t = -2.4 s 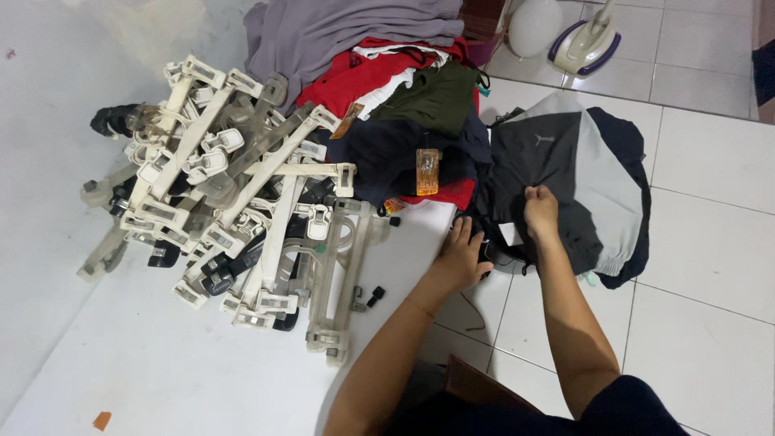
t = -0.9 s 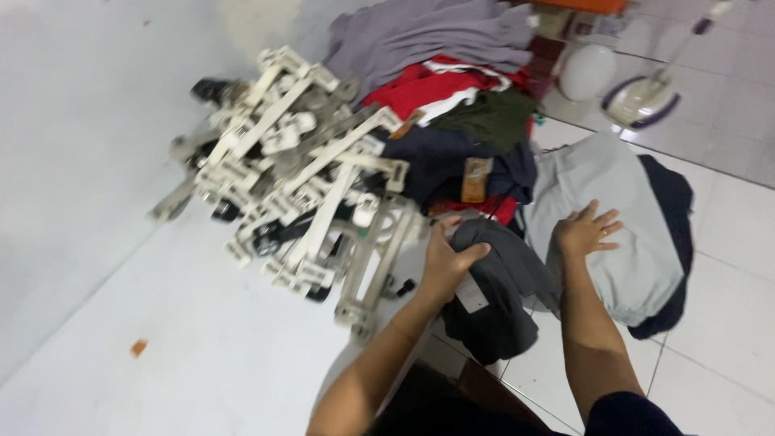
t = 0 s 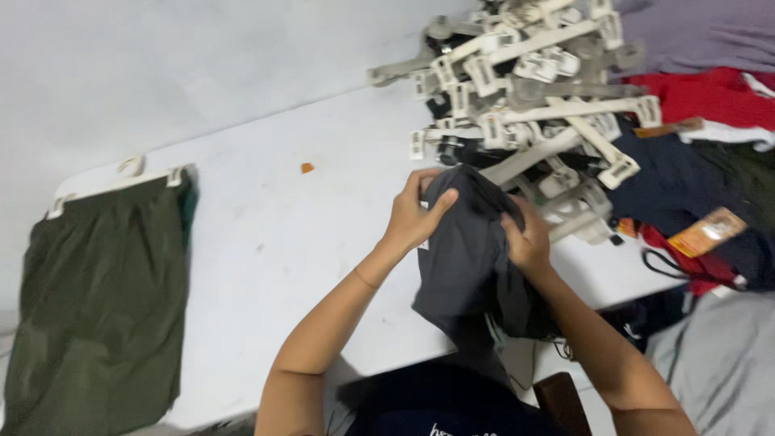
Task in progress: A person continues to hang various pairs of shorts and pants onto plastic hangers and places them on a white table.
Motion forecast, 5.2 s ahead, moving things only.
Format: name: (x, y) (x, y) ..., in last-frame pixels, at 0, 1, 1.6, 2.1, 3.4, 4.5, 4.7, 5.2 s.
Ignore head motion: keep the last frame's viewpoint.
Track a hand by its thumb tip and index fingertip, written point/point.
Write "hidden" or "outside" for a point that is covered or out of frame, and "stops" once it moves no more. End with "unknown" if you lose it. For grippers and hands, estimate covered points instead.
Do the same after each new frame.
dark gray shorts with mint drawstring: (472, 257) (330, 250) (271, 312) (367, 283) (346, 277) (340, 294) (344, 283) (354, 277)
left hand: (456, 191)/(437, 173) (297, 243)/(278, 198) (29, 359)/outside (254, 211)/(240, 206) (250, 276)/(223, 263) (263, 258)/(239, 234) (318, 260)/(304, 243) (298, 222)/(282, 219)
right hand: (504, 212)/(508, 197) (355, 251)/(337, 226) (433, 177)/(423, 188) (387, 171)/(402, 175) (394, 204)/(410, 188) (300, 292)/(290, 277) (342, 321)/(327, 288) (360, 177)/(385, 164)

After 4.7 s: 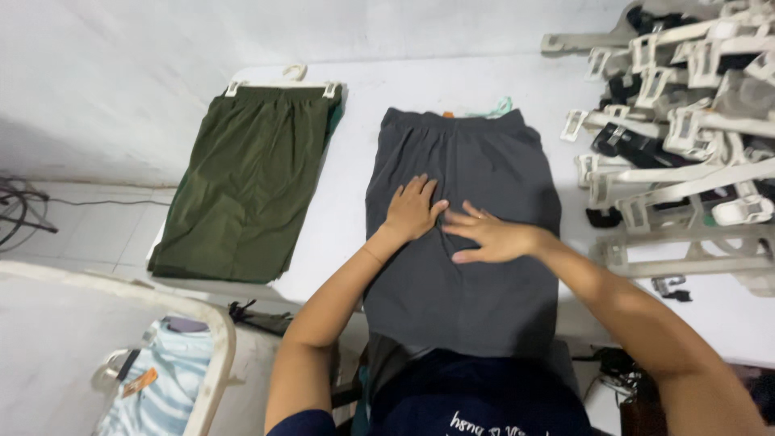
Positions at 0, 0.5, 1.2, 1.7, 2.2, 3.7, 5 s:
dark gray shorts with mint drawstring: (464, 230) (465, 233) (466, 248) (462, 259) (466, 254) stops
translucent clip hanger: (690, 240) (690, 240) (690, 240) (690, 240) (690, 240) (660, 197) (668, 187)
left hand: (446, 202)/(434, 183) (431, 164)/(415, 157) (388, 167)/(397, 153) (398, 190)/(384, 200) (533, 210)/(541, 204) (588, 181)/(581, 193) (571, 176)/(557, 175)
right hand: (454, 262)/(445, 230) (503, 140)/(531, 135) (538, 159)/(536, 153) (527, 186)/(544, 182) (552, 188)/(551, 173) (659, 226)/(669, 213) (687, 213)/(688, 211)

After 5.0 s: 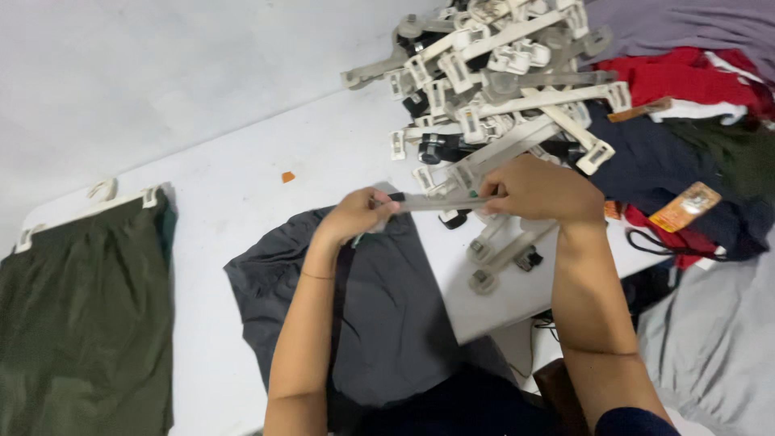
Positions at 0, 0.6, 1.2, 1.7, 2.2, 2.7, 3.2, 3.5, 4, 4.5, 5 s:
dark gray shorts with mint drawstring: (351, 315) (351, 315) (351, 315) (351, 315) (351, 315) (351, 315) (339, 314) (342, 312) (341, 320) (343, 314) (331, 320)
translucent clip hanger: (454, 202) (461, 223) (477, 215) (487, 205) (436, 183) (341, 208) (332, 224) (328, 230) (315, 234) (312, 243) (309, 242)
left hand: (396, 205)/(389, 205) (404, 235)/(394, 238) (485, 192)/(448, 175) (456, 177)/(440, 171) (346, 169)/(363, 177) (279, 243)/(274, 238) (247, 277)/(230, 247) (248, 279)/(243, 266) (239, 278)/(234, 270) (232, 270)/(229, 263) (288, 253)/(282, 257)
right hand: (484, 210)/(487, 205) (491, 225)/(490, 210) (488, 233)/(495, 228) (503, 214)/(504, 208) (463, 197)/(461, 180) (341, 208)/(333, 170) (250, 247)/(245, 235) (238, 247)/(240, 243) (226, 260)/(228, 256) (226, 269)/(226, 260) (361, 237)/(362, 225)

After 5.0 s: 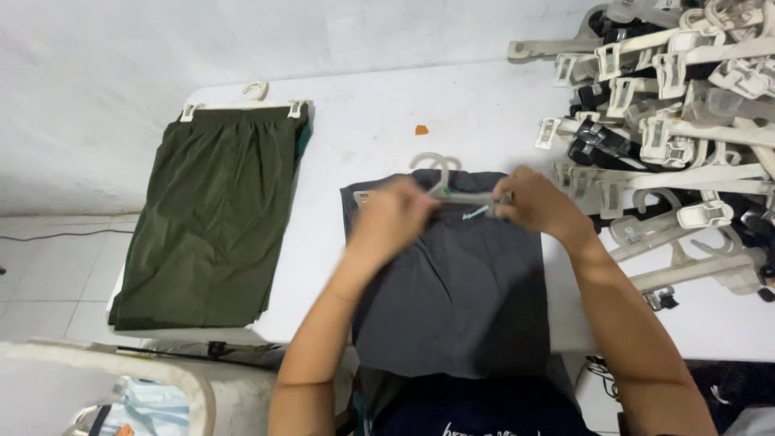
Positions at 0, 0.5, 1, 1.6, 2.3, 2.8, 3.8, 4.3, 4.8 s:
dark gray shorts with mint drawstring: (448, 279) (457, 277) (459, 273) (459, 278) (446, 247) (441, 250) (365, 231) (228, 216) (216, 207)
translucent clip hanger: (436, 197) (423, 178) (418, 176) (430, 184) (439, 104) (424, 105) (354, 84) (250, 84) (226, 91)
left hand: (431, 201)/(420, 202) (504, 173)/(500, 159) (501, 163)/(499, 154) (515, 176)/(513, 148) (431, 362)/(474, 332) (375, 325)/(348, 296) (289, 344)/(290, 349) (79, 327)/(100, 337) (138, 299)/(97, 320)
right hand: (494, 211)/(497, 199) (505, 223)/(509, 166) (506, 188)/(507, 185) (494, 195)/(495, 179) (495, 108)/(495, 106) (479, 103)/(480, 103) (407, 84)/(408, 82) (300, 80)/(306, 80) (266, 88)/(276, 89)

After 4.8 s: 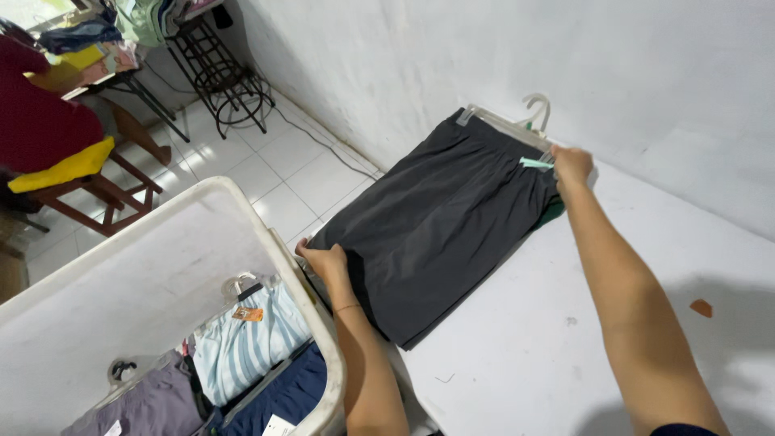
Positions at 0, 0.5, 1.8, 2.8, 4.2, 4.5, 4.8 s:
translucent clip hanger: (511, 128) (521, 142) stops
left hand: (335, 247)/(305, 242) (397, 227)/(372, 219) outside/(647, 413) unknown
right hand: (551, 148)/(558, 153) (434, 233)/(436, 216) outside unknown

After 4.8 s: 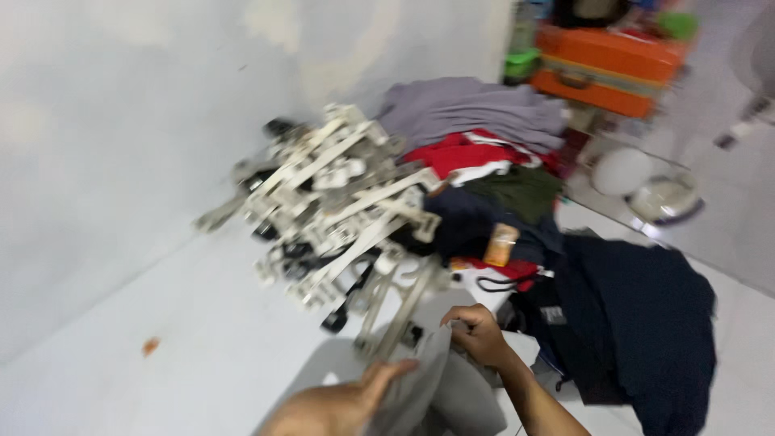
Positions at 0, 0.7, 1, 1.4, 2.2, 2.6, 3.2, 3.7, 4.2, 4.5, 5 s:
light gray shorts: (442, 381) outside outside outside outside outside outside outside outside outside outside
left hand: (389, 426)/(419, 367) (131, 399)/(160, 390) outside/(98, 413) (92, 430)/(145, 391) outside/(86, 406) outside/(106, 398) outside/(159, 420) outside outside (121, 435)/(90, 415) outside
right hand: (441, 324)/(441, 331) (243, 373)/(227, 364) (200, 366)/(198, 351) (178, 376)/(172, 357) outside/(159, 378) (178, 427)/(179, 375) (201, 380)/(215, 356) (190, 358)/(212, 346) (207, 328)/(230, 300) (242, 350)/(213, 329) (188, 347)/(198, 350)

